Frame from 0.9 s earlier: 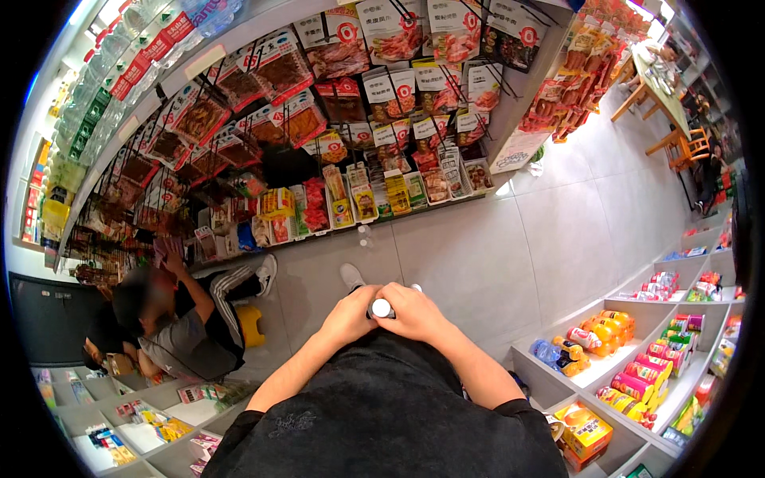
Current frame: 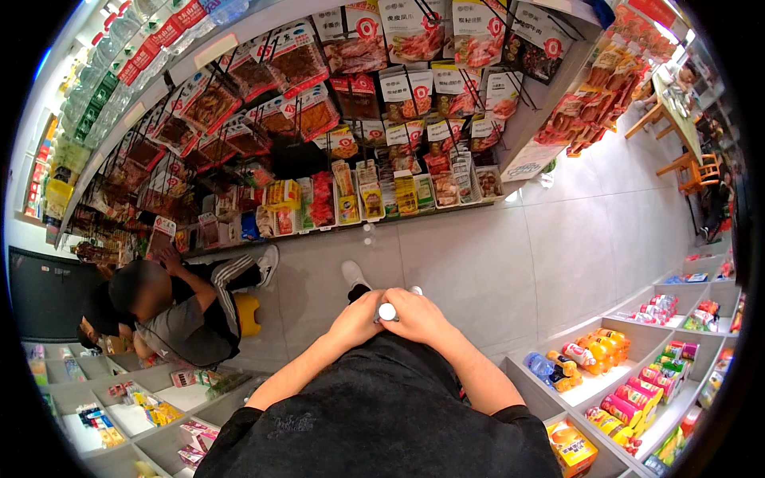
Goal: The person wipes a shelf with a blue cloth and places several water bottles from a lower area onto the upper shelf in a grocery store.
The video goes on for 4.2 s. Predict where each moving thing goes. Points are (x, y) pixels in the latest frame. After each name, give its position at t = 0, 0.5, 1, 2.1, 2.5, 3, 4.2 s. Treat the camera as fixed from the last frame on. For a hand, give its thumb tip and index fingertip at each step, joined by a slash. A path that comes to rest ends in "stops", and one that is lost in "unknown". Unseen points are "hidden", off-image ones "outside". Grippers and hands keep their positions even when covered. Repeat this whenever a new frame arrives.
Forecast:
clear water bottle with white cap: (386, 313) (388, 315) (392, 312) (385, 269) (374, 259) (369, 254) (369, 252)
left hand: (386, 318)/(386, 292) (387, 321)/(388, 296) (391, 323)/(394, 300) (388, 290)/(382, 285) (386, 278)/(380, 274) (379, 269)/(373, 264) (376, 260)/(374, 261)
right hand: (383, 319)/(388, 300) (385, 322)/(390, 302) (395, 325)/(399, 307) (395, 290)/(398, 278) (386, 278)/(386, 267) (380, 270)/(378, 260) (379, 268)/(379, 257)

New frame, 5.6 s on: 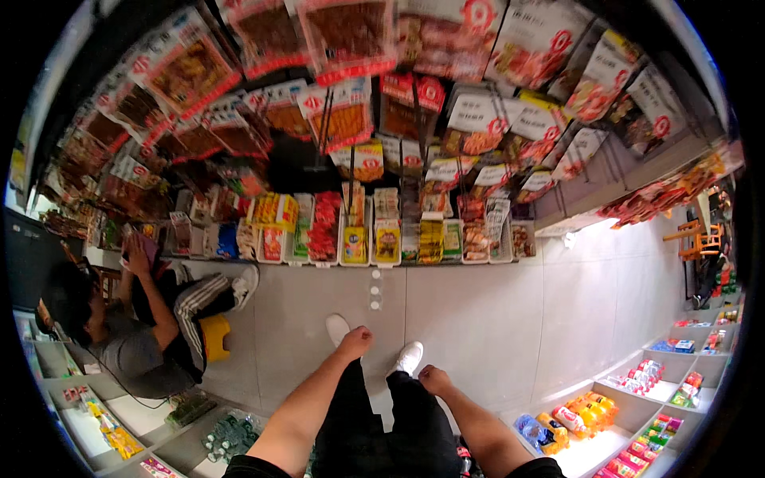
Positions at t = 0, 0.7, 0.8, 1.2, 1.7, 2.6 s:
left hand: (369, 337)/(367, 338) (361, 374)/(360, 376) (354, 365)/(351, 366) (354, 370)/(352, 369) (354, 371)/(351, 372) (370, 264)/(372, 265)
right hand: (418, 376)/(422, 374) (462, 378)/(461, 378) (462, 375)/(462, 375) (450, 372)/(448, 372) (464, 381)/(464, 380) (479, 279)/(479, 275)

